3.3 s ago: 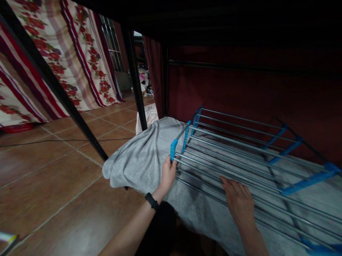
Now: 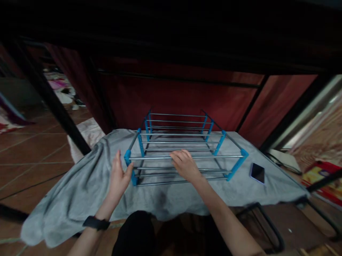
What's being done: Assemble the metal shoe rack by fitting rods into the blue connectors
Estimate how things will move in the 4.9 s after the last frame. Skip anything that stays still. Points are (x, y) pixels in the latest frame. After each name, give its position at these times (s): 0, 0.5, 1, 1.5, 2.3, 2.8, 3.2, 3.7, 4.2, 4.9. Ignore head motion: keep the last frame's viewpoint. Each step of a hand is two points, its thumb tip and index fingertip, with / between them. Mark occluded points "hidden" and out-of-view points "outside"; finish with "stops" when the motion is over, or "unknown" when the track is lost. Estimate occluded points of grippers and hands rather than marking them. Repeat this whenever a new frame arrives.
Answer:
metal shoe rack with blue connectors: (181, 144) (180, 146) (183, 145) (185, 146) stops
left hand: (133, 165)/(122, 152) (205, 172)/(207, 167) (227, 169)/(227, 167) (232, 166)/(233, 165) (235, 165)/(232, 166) stops
right hand: (174, 163)/(170, 157) (234, 175)/(239, 167) (231, 172)/(236, 164) (234, 167)/(235, 160) (232, 166)/(232, 162) stops

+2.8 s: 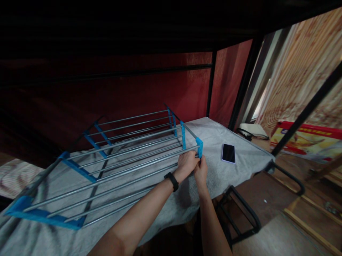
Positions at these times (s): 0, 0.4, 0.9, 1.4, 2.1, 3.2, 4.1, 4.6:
left hand: (198, 159)/(197, 159) (199, 160)/(197, 159) (199, 159)/(197, 160) (199, 159)/(196, 161) (199, 160)/(197, 160) (198, 164)/(198, 158) (186, 172)/(189, 169) (196, 168)/(196, 165)
right hand: (196, 161)/(196, 156) (197, 161)/(196, 157) (197, 161)/(196, 158) (197, 161)/(196, 156) (196, 161)/(195, 158) (197, 164)/(198, 155) (197, 170)/(197, 168) (198, 169)/(195, 164)

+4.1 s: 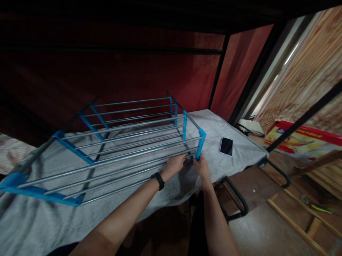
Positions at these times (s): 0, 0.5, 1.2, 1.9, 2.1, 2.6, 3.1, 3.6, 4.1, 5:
metal shoe rack with blue connectors: (137, 143) (137, 142) (137, 142) (137, 143) (137, 143) (136, 143) (136, 147) (137, 147) (136, 147) (127, 145)
left hand: (184, 161)/(188, 158) (195, 158)/(194, 155) (196, 156)/(195, 157) (196, 157)/(195, 158) (195, 156)/(195, 156) (174, 188)/(183, 179) (70, 220)/(72, 212) (79, 210)/(80, 208) (80, 209)/(82, 205) (108, 210)/(114, 200)
right hand: (196, 159)/(195, 157) (196, 159)/(194, 154) (196, 158)/(194, 156) (195, 158)/(194, 156) (195, 158)/(193, 155) (197, 163)/(199, 158) (152, 187)/(148, 181) (151, 185)/(150, 182) (151, 185)/(150, 181) (154, 182)/(151, 179)

